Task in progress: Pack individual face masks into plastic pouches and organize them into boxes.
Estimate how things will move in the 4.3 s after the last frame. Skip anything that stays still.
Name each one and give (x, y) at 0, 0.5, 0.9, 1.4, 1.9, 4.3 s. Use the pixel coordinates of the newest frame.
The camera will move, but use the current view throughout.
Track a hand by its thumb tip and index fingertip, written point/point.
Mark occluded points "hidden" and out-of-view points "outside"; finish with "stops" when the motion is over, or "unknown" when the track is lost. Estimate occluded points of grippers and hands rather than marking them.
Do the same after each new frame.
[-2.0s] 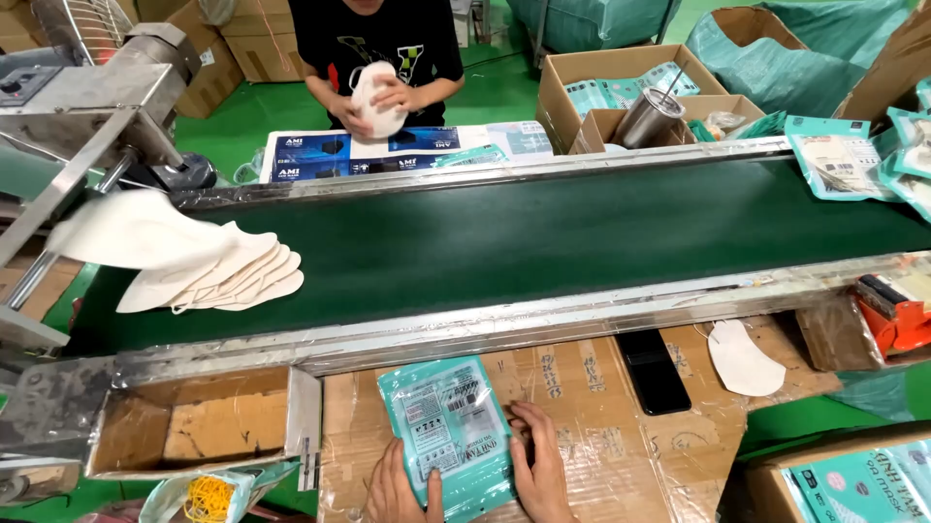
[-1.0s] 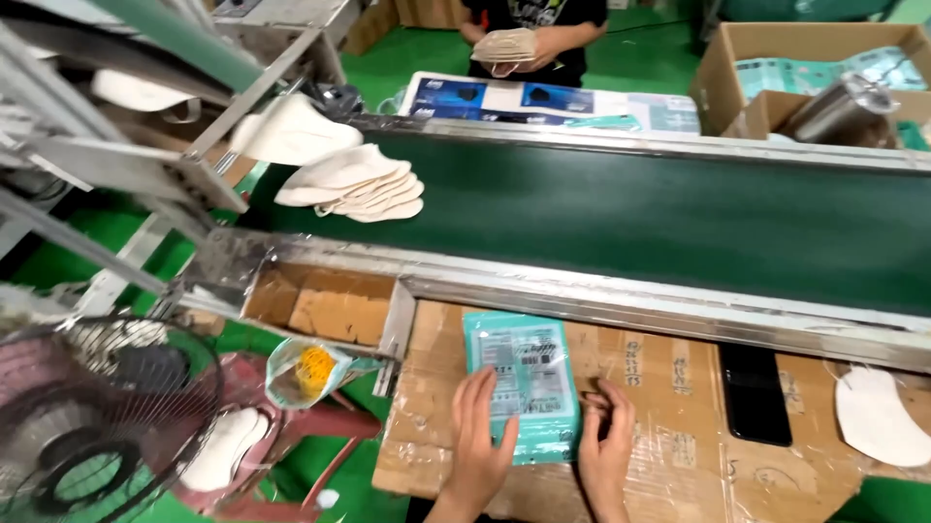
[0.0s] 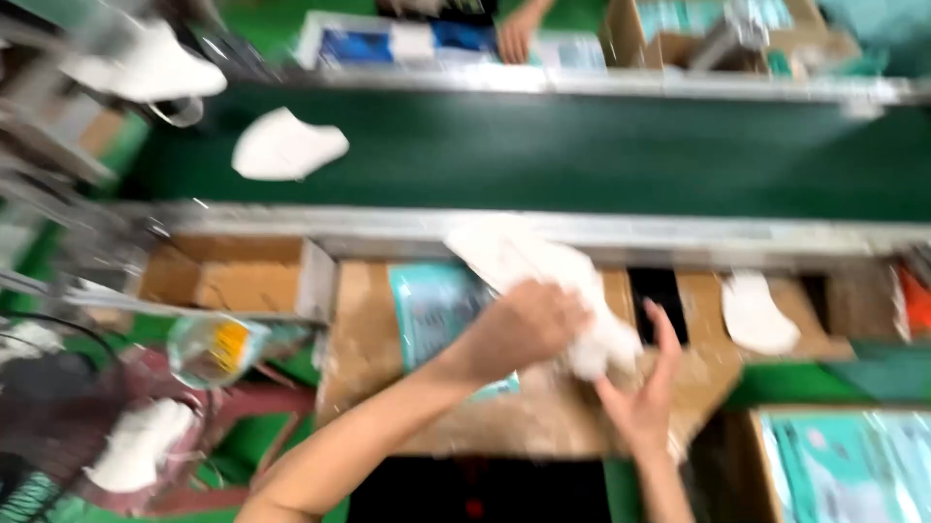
stack of white face masks: (550, 288) (579, 374) (586, 373) (591, 387) (602, 377) hidden
teal plastic pouch: (441, 320) (441, 320) (441, 320) (441, 320) (441, 320) (509, 412)
left hand: (563, 336)/(588, 317) (557, 415)/(531, 315) (572, 411)/(549, 319) (579, 417)/(555, 326) (509, 389)/(507, 367) (442, 400)/(455, 386)
right hand: (598, 354)/(656, 308) (569, 406)/(611, 330) (570, 398)/(625, 328) (567, 409)/(624, 341) (618, 391)/(624, 372) (544, 406)/(565, 373)

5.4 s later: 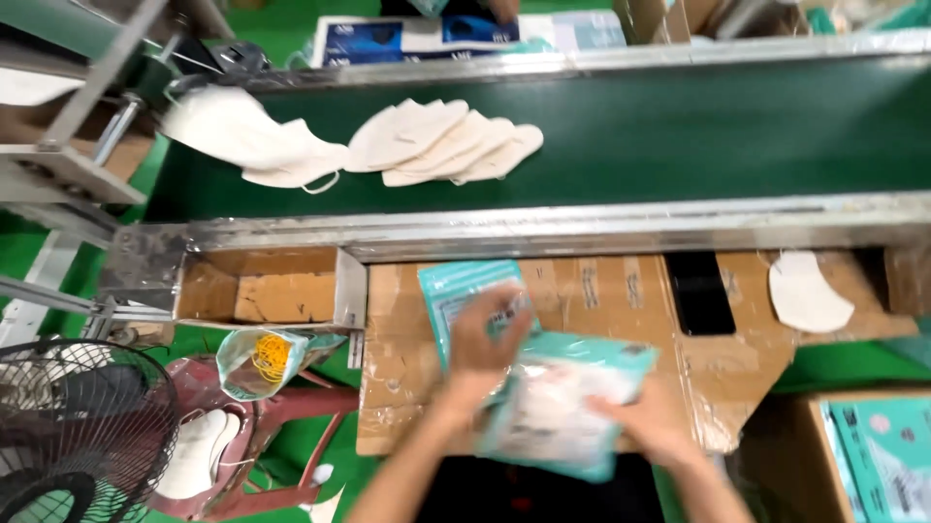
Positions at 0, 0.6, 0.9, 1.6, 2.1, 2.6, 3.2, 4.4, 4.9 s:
stack of white face masks: (444, 144) (489, 167) (494, 128) (646, 340) (629, 373) (613, 363) (599, 379) (576, 364) (595, 366)
left hand: (525, 311)/(514, 288) (509, 203)/(524, 176) (518, 166)/(538, 125) (626, 338)/(648, 326) (615, 427)/(586, 325) (612, 394)/(597, 348) (598, 399)/(589, 367) (501, 351)/(523, 362) (600, 404)/(586, 371)
right hand: (605, 387)/(613, 354) (673, 333)/(680, 304) (629, 352)/(631, 315) (674, 362)/(716, 315) (626, 402)/(668, 335) (611, 394)/(655, 332) (631, 376)/(630, 374) (689, 376)/(668, 357) (650, 385)/(629, 366)

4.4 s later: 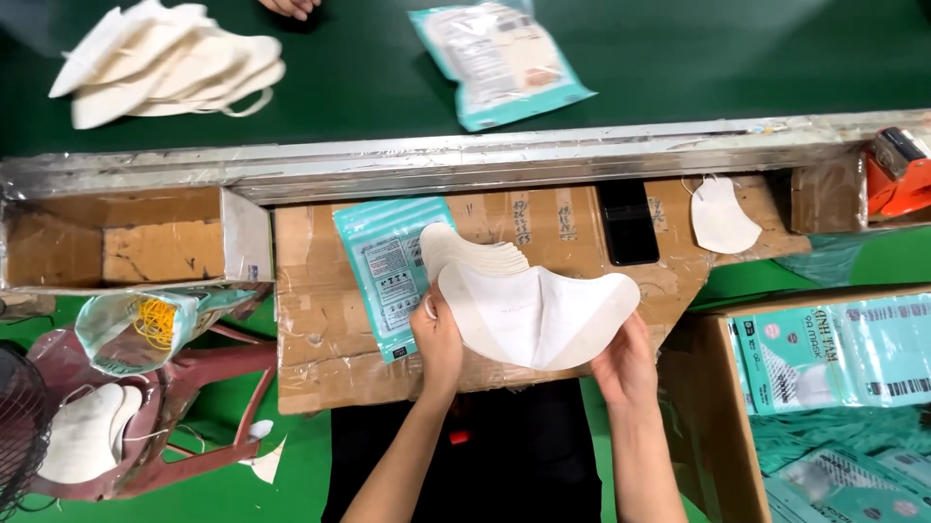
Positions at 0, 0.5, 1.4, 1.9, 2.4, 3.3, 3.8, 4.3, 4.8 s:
stack of white face masks: (516, 298) (536, 300) (559, 315) (479, 334) (491, 331) (498, 260) (513, 309) (530, 371) (514, 394)
teal plastic pouch: (393, 273) (393, 273) (393, 273) (395, 262) (407, 283) (476, 264) (465, 388) (599, 389) (585, 417)
left hand: (439, 286)/(463, 297) (539, 337)/(527, 304) (528, 340)/(516, 282) (444, 323)/(452, 302) (465, 335)/(469, 316) (522, 368)/(528, 367) (512, 347)/(511, 331) (472, 333)/(469, 326) (486, 360)/(486, 351)
right hand: (625, 306)/(607, 287) (589, 316)/(570, 298) (577, 323)/(580, 293) (508, 310)/(508, 293) (500, 316)/(510, 300) (526, 320)/(515, 303) (524, 351)/(528, 333) (591, 319)/(593, 318) (535, 348)/(537, 345)

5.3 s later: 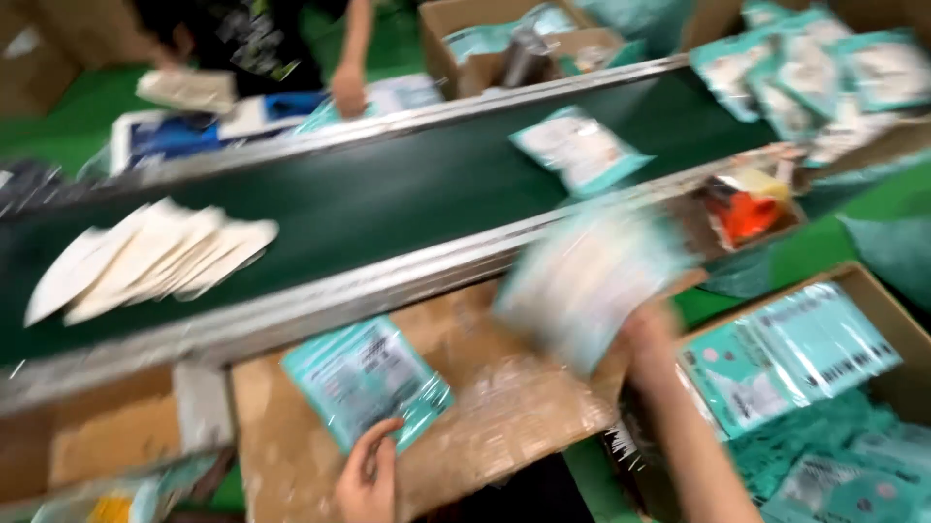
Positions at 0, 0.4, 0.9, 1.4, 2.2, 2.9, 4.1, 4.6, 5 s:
stack of white face masks: (153, 259) (153, 259) (384, 291) (479, 373) (498, 378) (439, 433) (434, 373) (454, 413) (474, 453)
teal plastic pouch: (367, 384) (367, 384) (367, 384) (367, 384) (367, 384) (368, 380) (411, 358) (451, 421) (479, 441)
left hand: (394, 437)/(395, 419) (356, 280)/(286, 237) (446, 298)/(457, 272) (514, 423)/(454, 335) (450, 421)/(434, 391) (405, 409)/(403, 395) (454, 416)/(444, 395) (458, 414)/(449, 384) (423, 411)/(419, 405)
right hand: (608, 319)/(598, 322) (513, 369)/(509, 363) (532, 356)/(551, 309) (509, 406)/(530, 323) (538, 372)/(533, 354) (462, 404)/(463, 394) (482, 402)/(473, 392) (493, 415)/(495, 393) (529, 372)/(526, 361)

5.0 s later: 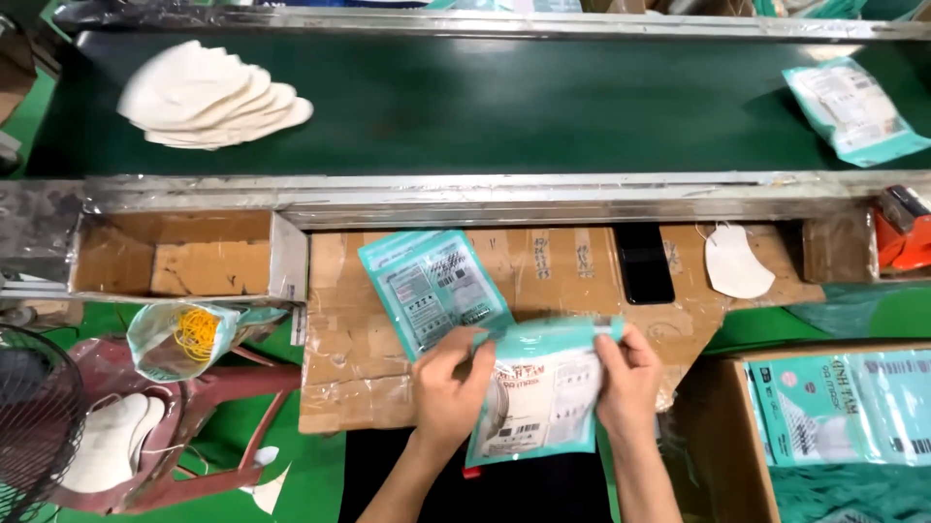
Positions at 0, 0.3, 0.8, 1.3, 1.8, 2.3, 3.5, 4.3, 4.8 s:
stack of white face masks: (535, 400) (530, 398) (523, 377) (550, 98) (577, 108) (423, 198) hidden hidden hidden
teal plastic pouch: (538, 389) (533, 388) (527, 367) (550, 96) (575, 106) (433, 182) hidden hidden hidden
left hand: (490, 342)/(488, 336) (499, 351)/(496, 345) (511, 331)/(503, 321) (472, 216)/(464, 188) (502, 393)/(508, 375) (508, 391)/(509, 380) (515, 380)/(516, 380) (516, 388)/(519, 378) (445, 365)/(397, 329)
right hand: (600, 339)/(600, 327) (588, 347)/(584, 337) (564, 356)/(556, 339) (665, 296)/(658, 283) (566, 197)/(604, 143) (542, 193)/(531, 194) (548, 306)/(545, 292) (539, 301)/(533, 290) (508, 311)/(506, 291)

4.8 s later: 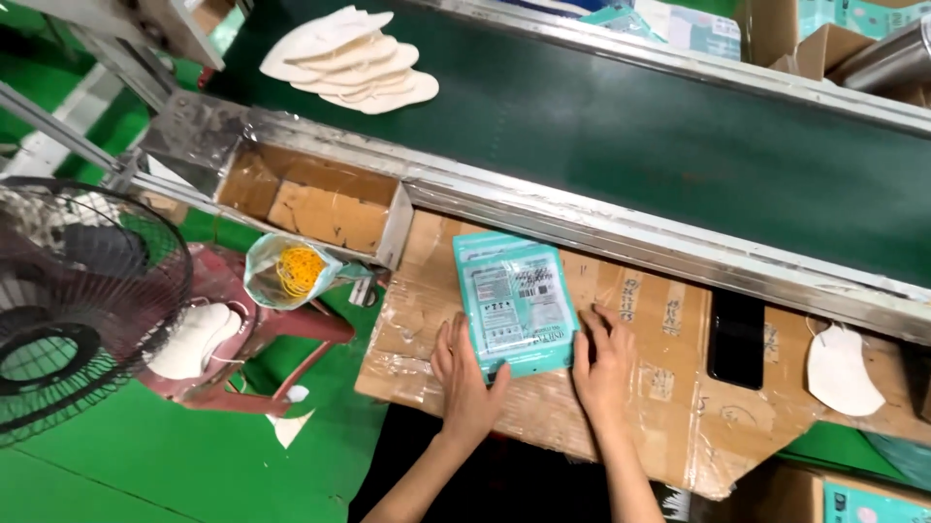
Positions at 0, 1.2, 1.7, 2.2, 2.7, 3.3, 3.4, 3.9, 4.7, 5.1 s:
stack of white face masks: (351, 62) (494, 89) (724, 438) (661, 386) (647, 402) (659, 403) (658, 397) (570, 371) (578, 383) (576, 340)
teal plastic pouch: (515, 304) (515, 304) (515, 304) (515, 304) (515, 304) (515, 304) (515, 304) (515, 287) (560, 317) (568, 315)
left hand: (507, 368)/(473, 320) (533, 121)/(541, 85) (656, 425)/(700, 369) (625, 409)/(624, 339) (626, 440)/(621, 337) (630, 417)/(631, 349) (627, 408)/(624, 347) (523, 360)/(533, 349) (541, 359)/(522, 326) (565, 379)/(560, 354)
right hand: (583, 335)/(587, 315) (614, 335)/(601, 329) (662, 410)/(696, 372) (641, 410)/(705, 356) (622, 422)/(716, 364) (661, 422)/(679, 378) (660, 418)/(668, 386) (603, 373)/(608, 358) (597, 359)/(606, 358) (597, 386)/(586, 375)

